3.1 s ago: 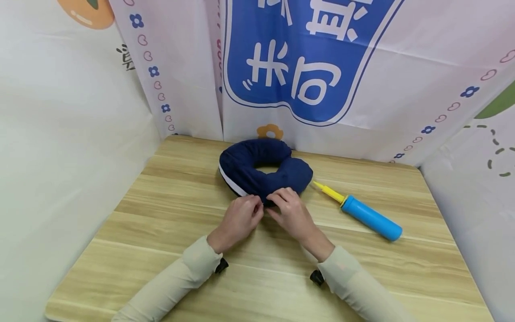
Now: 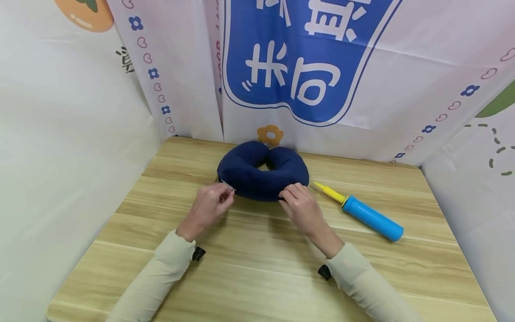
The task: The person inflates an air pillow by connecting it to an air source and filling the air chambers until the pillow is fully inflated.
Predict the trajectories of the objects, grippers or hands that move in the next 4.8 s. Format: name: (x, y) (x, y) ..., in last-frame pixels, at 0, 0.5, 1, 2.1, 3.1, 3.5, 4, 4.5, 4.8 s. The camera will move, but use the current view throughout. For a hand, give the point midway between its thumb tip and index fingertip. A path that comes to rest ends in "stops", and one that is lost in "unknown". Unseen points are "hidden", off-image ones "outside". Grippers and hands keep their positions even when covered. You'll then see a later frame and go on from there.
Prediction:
navy U-shaped neck pillow: (260, 182) (262, 184) (262, 184) (263, 187) (267, 202) (269, 203) (269, 204) (270, 209) (275, 208)
left hand: (226, 196) (237, 206) (225, 207) (216, 203) (211, 185) (219, 173) (221, 176) (213, 198) (205, 184)
right hand: (271, 198) (253, 198) (253, 199) (257, 203) (282, 206) (304, 195) (301, 188) (296, 180) (300, 187)

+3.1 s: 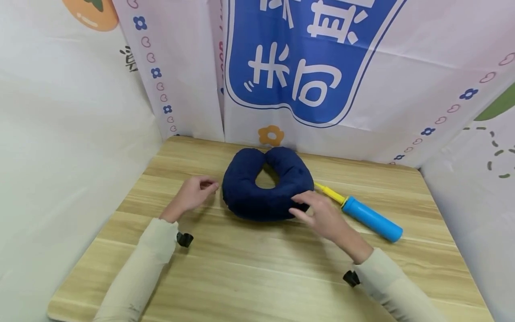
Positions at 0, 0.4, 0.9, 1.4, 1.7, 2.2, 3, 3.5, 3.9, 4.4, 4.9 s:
navy U-shaped neck pillow: (268, 201) (269, 203) (269, 203) (270, 208) (275, 208) (281, 203) (287, 200) (290, 197) (289, 193) (291, 185) (290, 183)
left hand: (213, 184) (220, 172) (222, 175) (215, 197) (207, 183) (212, 171) (209, 200) (212, 182) (217, 191) (216, 203) (210, 178)
right hand: (283, 205) (305, 195) (301, 188) (297, 181) (301, 187) (293, 204) (297, 185) (299, 208) (297, 199) (304, 187) (302, 214)

